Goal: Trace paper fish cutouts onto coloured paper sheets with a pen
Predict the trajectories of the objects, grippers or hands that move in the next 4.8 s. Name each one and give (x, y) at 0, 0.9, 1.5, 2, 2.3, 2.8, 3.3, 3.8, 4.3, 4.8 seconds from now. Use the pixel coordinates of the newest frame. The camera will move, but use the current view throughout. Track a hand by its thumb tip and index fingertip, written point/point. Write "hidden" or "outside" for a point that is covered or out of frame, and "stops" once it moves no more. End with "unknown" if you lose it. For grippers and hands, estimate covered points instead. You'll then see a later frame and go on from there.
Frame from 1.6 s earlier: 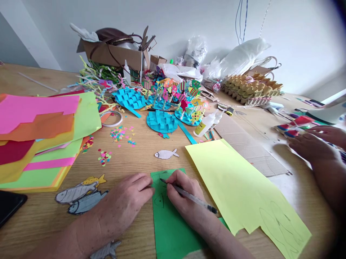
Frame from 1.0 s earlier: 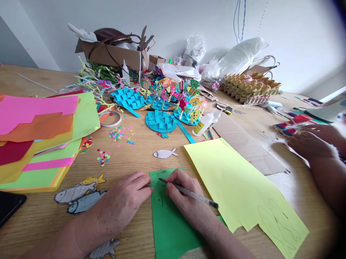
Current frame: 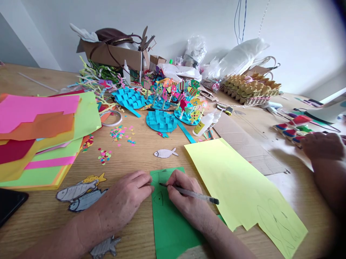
right hand: (171, 187)/(172, 191) (168, 181)/(165, 182) (171, 187)/(172, 191) (172, 188)/(173, 192) (171, 185)/(171, 190) (168, 186)/(166, 190) stops

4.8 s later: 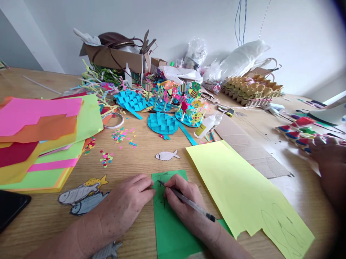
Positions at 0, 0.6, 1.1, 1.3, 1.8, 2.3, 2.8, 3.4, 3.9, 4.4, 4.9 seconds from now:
clear ballpoint pen with black cap: (187, 200) (185, 201) (186, 201) (187, 200) (187, 201) (186, 201) (186, 201) (188, 199) (197, 189) (185, 193) (182, 195)
left hand: (148, 193)/(152, 202) (148, 193)/(152, 202) (148, 192)/(154, 201) (147, 193)/(153, 201) (147, 194)/(152, 202) (148, 193)/(153, 201) (148, 193)/(153, 200) (149, 193)/(155, 199) (152, 191)/(157, 196) (147, 195)/(154, 199) (147, 196)/(154, 199)
right hand: (169, 189)/(166, 194) (169, 190)/(166, 194) (169, 190)/(166, 194) (169, 190)/(166, 194) (169, 191)/(166, 195) (168, 190)/(165, 194) (168, 190)/(166, 193) (169, 188)/(168, 192) (174, 183)/(171, 184) (167, 185)/(165, 189) (165, 187)/(162, 191)

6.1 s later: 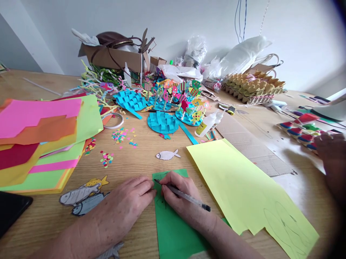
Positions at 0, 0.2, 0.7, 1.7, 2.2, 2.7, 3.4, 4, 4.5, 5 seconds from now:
clear ballpoint pen with black cap: (182, 194) (184, 195) (183, 195) (215, 195) outside outside (220, 255) (226, 258) (223, 255) outside
slim white paper fish cutout: (167, 155) (167, 155) (167, 155) (167, 155) (167, 155) (167, 155) (167, 155) (167, 155) (169, 154) (153, 157)
left hand: (146, 195)/(156, 200) (146, 195)/(156, 200) (146, 195)/(155, 200) (149, 193)/(157, 197) (140, 200)/(158, 205) outside outside (138, 169)/(149, 162) (172, 157)/(171, 149) (149, 153)/(156, 155)
right hand: (166, 187)/(165, 191) (166, 187)/(164, 191) (167, 187)/(164, 191) (185, 181)/(183, 185) (217, 242)/(205, 243) (208, 255)/(199, 248) (199, 235)/(193, 230) (210, 242)/(202, 235) (209, 239)/(200, 234) (209, 239)/(201, 234)

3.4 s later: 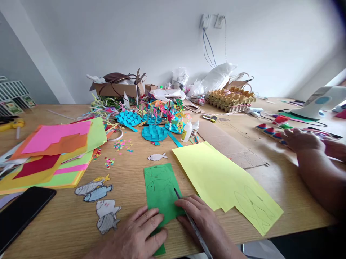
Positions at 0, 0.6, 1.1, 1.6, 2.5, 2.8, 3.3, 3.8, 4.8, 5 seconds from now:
slim white paper fish cutout: (156, 157) (156, 157) (158, 156) (142, 154) (69, 227) stops
grey striped paper fish cutout: (88, 188) (88, 188) (88, 188) (88, 188) (88, 188) (88, 188) (89, 186) (87, 187) (73, 211) (75, 216)
left hand: (157, 250)/(165, 235) (132, 166)/(140, 161) (160, 158)/(160, 153) (138, 152)/(144, 154) (80, 196)/(89, 192) (82, 191)/(84, 191) (82, 191)/(83, 190) (80, 192)/(81, 192) (57, 217)/(75, 209) (71, 210)/(85, 202)

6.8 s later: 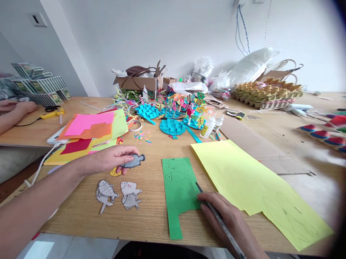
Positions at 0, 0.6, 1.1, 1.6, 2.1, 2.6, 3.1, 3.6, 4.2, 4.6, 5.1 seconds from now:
clear ballpoint pen with black cap: (218, 218) (214, 198) (212, 196) (205, 196) (198, 196) (197, 196) (209, 199) (206, 210) (197, 210) (193, 211) (194, 211)
blue paper fish cutout: (131, 161) (180, 181) (182, 189) (180, 190) stops
left hand: (138, 159)/(139, 163) (175, 183)/(179, 178) (164, 183)/(168, 182) (168, 208)/(175, 208) (167, 204)/(177, 200) (173, 208)/(178, 201) (173, 207)/(179, 200) (174, 207)/(178, 199) (172, 208)/(180, 199) (172, 207)/(180, 199) (174, 210)/(179, 200)
right hand: (205, 203)/(199, 200) (195, 182)/(192, 178) (194, 187)/(192, 181) (191, 188)/(190, 182) (190, 190)/(187, 182) (190, 190)/(186, 184) (197, 189)/(194, 184) (193, 198)/(188, 194) (186, 197)/(180, 194) (183, 198)/(177, 195) (184, 199)/(178, 196)

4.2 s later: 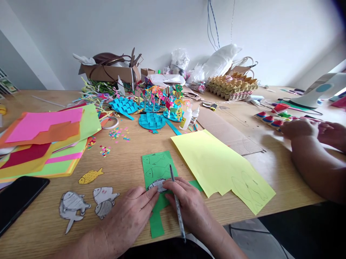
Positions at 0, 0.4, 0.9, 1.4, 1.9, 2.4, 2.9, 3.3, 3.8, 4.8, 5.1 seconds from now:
clear ballpoint pen with black cap: (177, 202) (174, 204) (174, 203) (176, 196) (176, 195) (175, 196) (174, 199) (175, 198) (206, 205) (173, 192) (172, 193)
blue paper fish cutout: (159, 186) (158, 186) (159, 185) (159, 185) (159, 186) (160, 186) (158, 186) (158, 186) (159, 187) (153, 187) (152, 188)
left hand: (152, 205)/(161, 194) (152, 205)/(161, 194) (154, 208)/(159, 196) (155, 209)/(160, 195) (157, 209)/(160, 194) (155, 206)/(160, 195) (146, 185)/(156, 189) (154, 182)/(160, 191) (156, 182)/(158, 193) (150, 183)/(153, 187) (149, 184)/(152, 188)
right hand: (166, 191)/(160, 190) (164, 192)/(158, 191) (165, 193)/(158, 191) (167, 190)/(162, 187) (166, 189)/(163, 186) (166, 190)/(163, 187) (166, 189)/(161, 189) (167, 189)/(161, 189) (185, 191)/(172, 193) (157, 190)/(154, 193) (156, 190)/(154, 193)

